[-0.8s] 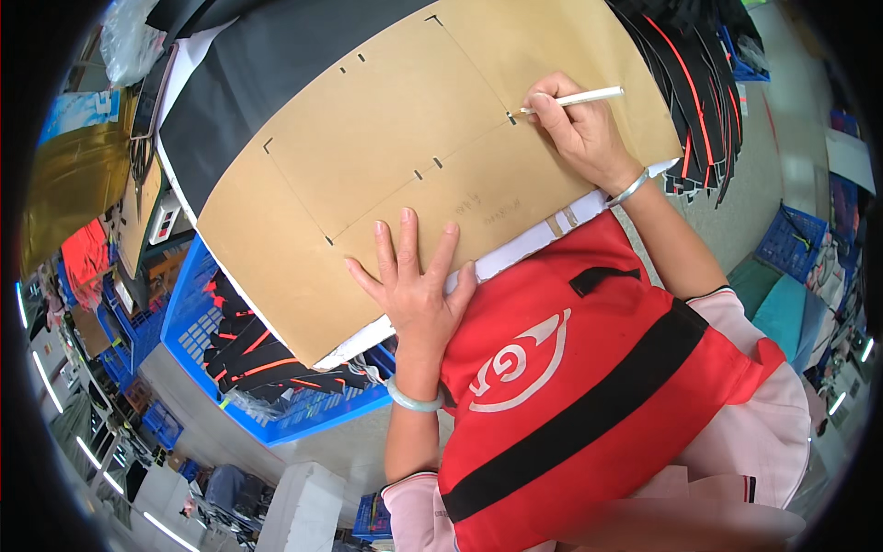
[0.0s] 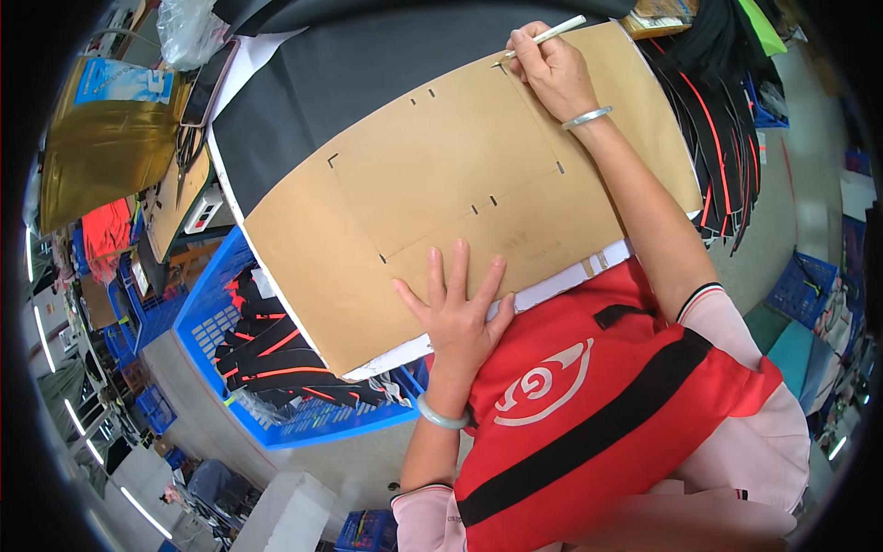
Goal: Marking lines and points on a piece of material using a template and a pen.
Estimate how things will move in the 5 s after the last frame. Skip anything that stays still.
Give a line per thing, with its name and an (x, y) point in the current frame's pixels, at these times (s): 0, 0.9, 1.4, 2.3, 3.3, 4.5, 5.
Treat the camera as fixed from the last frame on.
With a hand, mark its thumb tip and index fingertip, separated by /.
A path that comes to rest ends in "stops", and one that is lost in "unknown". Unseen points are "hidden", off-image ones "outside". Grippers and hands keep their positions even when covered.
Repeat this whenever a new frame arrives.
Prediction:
white marking pen: (541, 39) (482, 54) (476, 55) (526, 162) (544, 163) (350, 106) (379, 117)
left hand: (507, 298)/(503, 263) (510, 295)/(505, 261) (512, 293)/(507, 260) (511, 291)/(506, 258) (513, 288)/(508, 255) (522, 288)/(516, 252) (521, 288)/(514, 254)
right hand: (512, 34)/(510, 51) (451, 56)/(454, 71) (444, 58)/(445, 73) (490, 172)/(490, 184) (511, 164)/(512, 175) (327, 129)/(347, 136) (354, 138)/(367, 153)

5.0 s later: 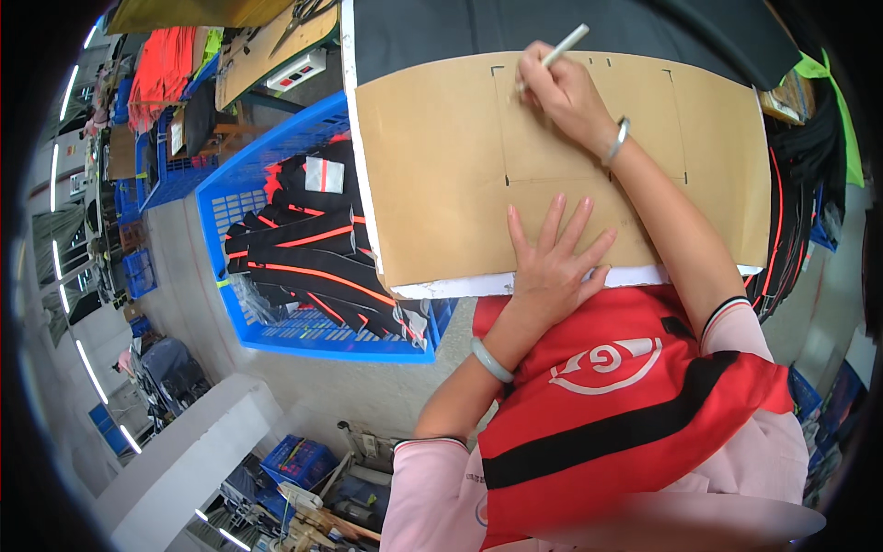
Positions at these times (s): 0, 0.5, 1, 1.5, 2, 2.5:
white marking pen: (553, 57) (536, 146) (589, 128) (635, 298) (595, 273) (558, 250)
tan cardboard template: (577, 166) (577, 166) (577, 166) (586, 146) (574, 82) (565, 79)
left hand: (599, 269)/(610, 235) (602, 268)/(610, 235) (602, 264)/(611, 227) (604, 246)/(609, 226) (590, 175)/(591, 154) (563, 168)/(562, 152)
right hand: (524, 61)/(523, 82) (509, 158)/(517, 165) (574, 116)/(557, 147) (632, 303)/(616, 298) (564, 260)/(566, 248) (559, 259)/(566, 246)

